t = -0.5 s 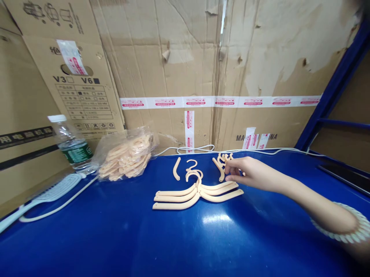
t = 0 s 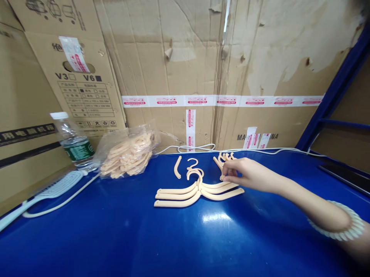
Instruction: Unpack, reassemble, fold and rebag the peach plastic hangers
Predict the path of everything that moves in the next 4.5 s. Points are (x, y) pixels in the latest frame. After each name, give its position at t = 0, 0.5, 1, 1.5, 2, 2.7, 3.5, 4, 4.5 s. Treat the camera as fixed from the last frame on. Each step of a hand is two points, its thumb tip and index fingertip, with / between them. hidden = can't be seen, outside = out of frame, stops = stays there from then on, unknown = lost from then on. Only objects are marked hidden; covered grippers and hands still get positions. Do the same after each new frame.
peach hanger arm: (176, 168) (176, 168) (176, 167) (177, 166) (179, 178) (170, 211) (172, 222) (172, 216) (172, 199)
peach hanger hook: (193, 162) (193, 162) (190, 162) (210, 170) (207, 186) (206, 181) (207, 190) (206, 194) (199, 190)
right hand: (223, 178)/(225, 178) (198, 159)/(190, 162) (190, 163)/(192, 162) (214, 163)/(212, 166) (207, 189)/(207, 178) (203, 199)/(202, 202) (199, 213)/(205, 210) (197, 210)/(205, 215) (195, 215)/(201, 216)

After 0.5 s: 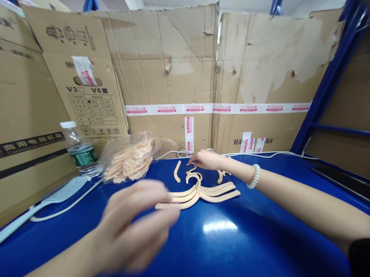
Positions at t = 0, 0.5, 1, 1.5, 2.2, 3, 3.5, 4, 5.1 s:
peach hanger arm: (176, 172) (176, 171) (177, 169) (179, 180) (170, 211) (172, 220) (172, 215) (172, 200) (164, 193)
peach hanger hook: (192, 167) (189, 166) (206, 172) (204, 186) (202, 182) (203, 190) (203, 193) (196, 190) (187, 175)
peach hanger arm: (220, 177) (220, 177) (220, 177) (220, 177) (220, 177) (220, 177) (220, 177) (220, 177) (216, 164)
right hand: (196, 163)/(189, 166) (189, 167)/(191, 166) (209, 166)/(208, 169) (204, 190)/(204, 180) (199, 199)/(200, 202) (196, 211)/(202, 209) (194, 209)/(202, 214) (193, 213)/(199, 215) (216, 165)/(214, 166)

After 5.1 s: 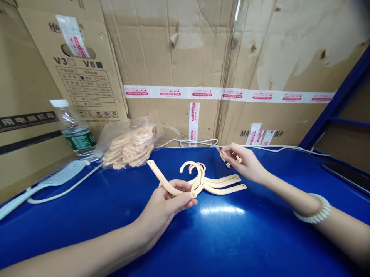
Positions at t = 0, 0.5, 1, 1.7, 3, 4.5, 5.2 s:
peach hanger arm: (166, 184) (166, 186) (168, 190) (168, 191) (173, 187) stops
peach hanger hook: (193, 166) (192, 168) (187, 188) hidden (192, 188) (198, 177) (199, 169)
peach hanger arm: (223, 155) (203, 162) (209, 172) (209, 176) (214, 181) (212, 180) (219, 197)
left hand: (198, 192)/(190, 189) (200, 198)/(192, 191) (201, 208)/(196, 201) (200, 211)/(194, 205) (202, 210)/(195, 205) (201, 210)/(193, 201) (185, 184)/(182, 184)
right hand: (223, 157)/(221, 157) (218, 170)/(213, 169) (203, 197)/(200, 196) (203, 202)/(203, 202) (202, 207)/(198, 199) (199, 213)/(203, 205) (232, 195)/(231, 192)

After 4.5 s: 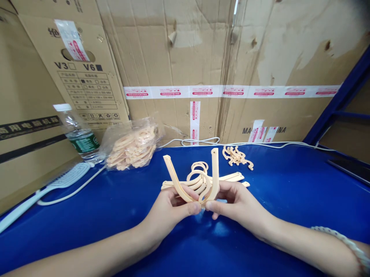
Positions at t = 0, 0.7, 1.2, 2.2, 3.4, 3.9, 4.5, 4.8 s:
peach plastic hanger: (203, 185) (203, 185) (203, 185) (203, 180) (204, 162) stops
peach plastic hanger: (203, 181) (203, 181) (203, 181) (203, 176) (205, 159) stops
peach plastic hanger: (203, 176) (203, 176) (203, 176) (203, 172) (205, 156) stops
peach hanger arm: (176, 185) (175, 186) (197, 210) (187, 194) (187, 170) (187, 172) stops
peach hanger hook: (201, 176) (201, 168) (201, 179) (201, 170) (200, 152) stops
peach hanger arm: (215, 179) (223, 195) (230, 201) (220, 190) (217, 168) (221, 168) stops
left hand: (205, 209)/(196, 200) (188, 183)/(185, 183) (199, 211)/(199, 213) (202, 223)/(203, 188) (194, 190)/(194, 169) (188, 187)/(193, 176) (178, 177)/(185, 170) (177, 175)/(182, 172)
right hand: (203, 211)/(207, 203) (235, 193)/(234, 190) (239, 198)/(239, 193) (218, 196)/(209, 175) (214, 170)/(209, 160) (250, 149)/(245, 150) (241, 155)/(251, 162) (240, 158)/(251, 164)

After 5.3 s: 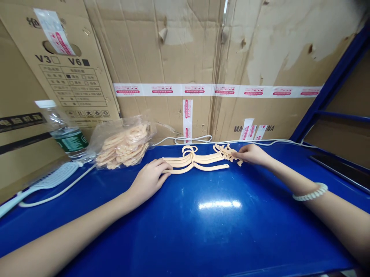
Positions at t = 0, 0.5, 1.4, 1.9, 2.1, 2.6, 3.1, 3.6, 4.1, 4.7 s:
peach hanger arm: (176, 172) (175, 174) (174, 172) (171, 170) (171, 170) (172, 170) (171, 170) (172, 172) (172, 174) (169, 186)
peach hanger hook: (190, 151) (189, 150) (188, 148) (186, 151) (186, 151) (187, 152) (186, 153) (187, 149) (186, 140) (190, 151)
peach hanger arm: (211, 168) (210, 169) (210, 170) (209, 170) (209, 170) (210, 169) (209, 169) (210, 168) (209, 168) (212, 180)
peach hanger end piece: (234, 154) (231, 134) (243, 153) (235, 156) (234, 157) (235, 155) (239, 154) (244, 153) (239, 153) (246, 166)
left hand: (170, 172)/(172, 172) (168, 172)/(170, 176) (168, 173)/(173, 173) (165, 172)/(170, 171) (165, 171)/(170, 170) (164, 172)/(170, 170) (164, 172)/(169, 171) (167, 173)/(171, 172) (165, 178)/(170, 178) (156, 185)/(160, 190)
right hand: (230, 155)/(242, 160) (236, 139)/(243, 143) (226, 161)/(228, 163) (227, 165)/(229, 166) (226, 166)/(229, 167) (225, 166)/(228, 167) (225, 165)/(232, 166) (229, 163)/(234, 164) (226, 162)/(227, 162) (247, 162)/(236, 164)

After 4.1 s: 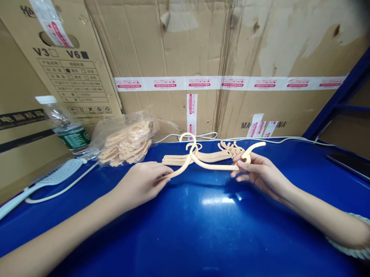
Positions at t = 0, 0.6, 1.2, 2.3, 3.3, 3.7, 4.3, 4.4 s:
peach hanger arm: (175, 173) (172, 186) (176, 198) (172, 193) stops
peach hanger hook: (190, 138) (195, 149) (197, 171) stops
peach hanger arm: (214, 167) (217, 179) (222, 193) (220, 191) stops
peach hanger end piece: (249, 152) (256, 166) (257, 179) (258, 184) stops
left hand: (168, 177)/(174, 178) (158, 185)/(163, 190) (162, 194)/(164, 203) (162, 168)/(165, 168) (161, 168)/(167, 166) (166, 169)/(171, 163) (167, 168)/(170, 166) (167, 167)/(170, 167)
right hand: (235, 162)/(235, 161) (258, 162)/(245, 164) (258, 175)/(252, 181) (246, 159)/(246, 161) (249, 156)/(245, 156) (244, 156)/(238, 151) (241, 155)/(234, 154) (240, 155)/(235, 155)

